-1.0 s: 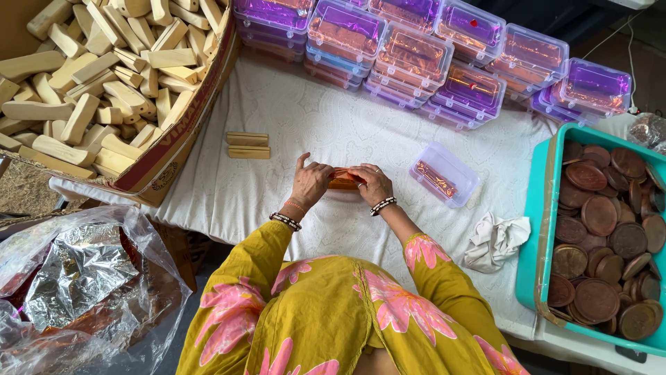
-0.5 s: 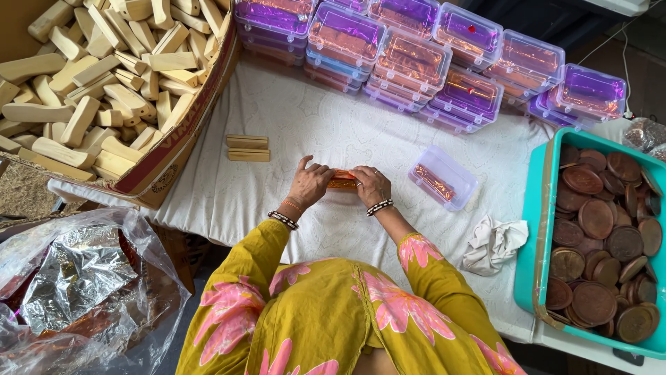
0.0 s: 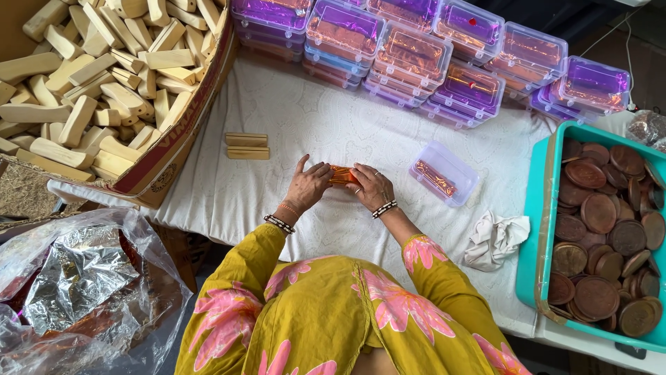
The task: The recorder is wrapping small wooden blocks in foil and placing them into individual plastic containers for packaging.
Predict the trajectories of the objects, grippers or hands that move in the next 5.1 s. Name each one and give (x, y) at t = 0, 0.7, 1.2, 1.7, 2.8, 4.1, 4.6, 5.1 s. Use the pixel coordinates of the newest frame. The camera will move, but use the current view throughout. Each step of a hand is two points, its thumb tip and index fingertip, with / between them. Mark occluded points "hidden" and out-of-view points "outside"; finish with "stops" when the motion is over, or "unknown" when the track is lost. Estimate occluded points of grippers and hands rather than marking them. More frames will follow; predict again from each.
orange foil-wrapped block: (342, 176) (340, 191) (345, 193) (344, 193) (343, 196) (338, 199) stops
clear plastic container with hinged lid: (443, 175) (443, 175) (447, 170) (423, 166) (377, 168) stops
left hand: (331, 186)/(332, 173) (327, 200)/(330, 190) (328, 201)/(331, 189) (327, 202)/(330, 190) (327, 206)/(329, 193) (322, 206)/(327, 196) (321, 206)/(325, 195) (323, 199)/(326, 193)
right hand: (351, 183)/(352, 168) (352, 201)/(353, 187) (442, 186)/(462, 172) (425, 194)/(438, 177) (422, 146)/(434, 145) (348, 208)/(349, 182) (348, 216)/(347, 199) (351, 215)/(349, 192)

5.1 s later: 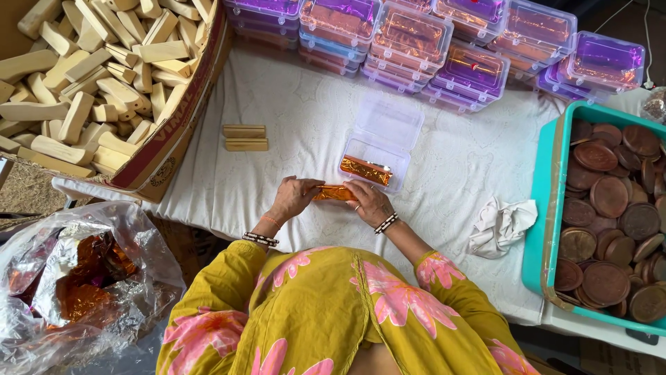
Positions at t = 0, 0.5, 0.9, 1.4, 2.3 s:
orange foil-wrapped block: (333, 193) (364, 161) (373, 152) (373, 154) (370, 147)
left hand: (319, 190)/(322, 184) (355, 166)/(355, 145) (362, 148)/(360, 135) (355, 142)/(357, 136) (315, 185)/(317, 169)
right hand: (348, 205)/(345, 182) (382, 170)/(383, 154) (389, 156)/(389, 144) (390, 154)/(389, 148) (390, 148)/(392, 144)

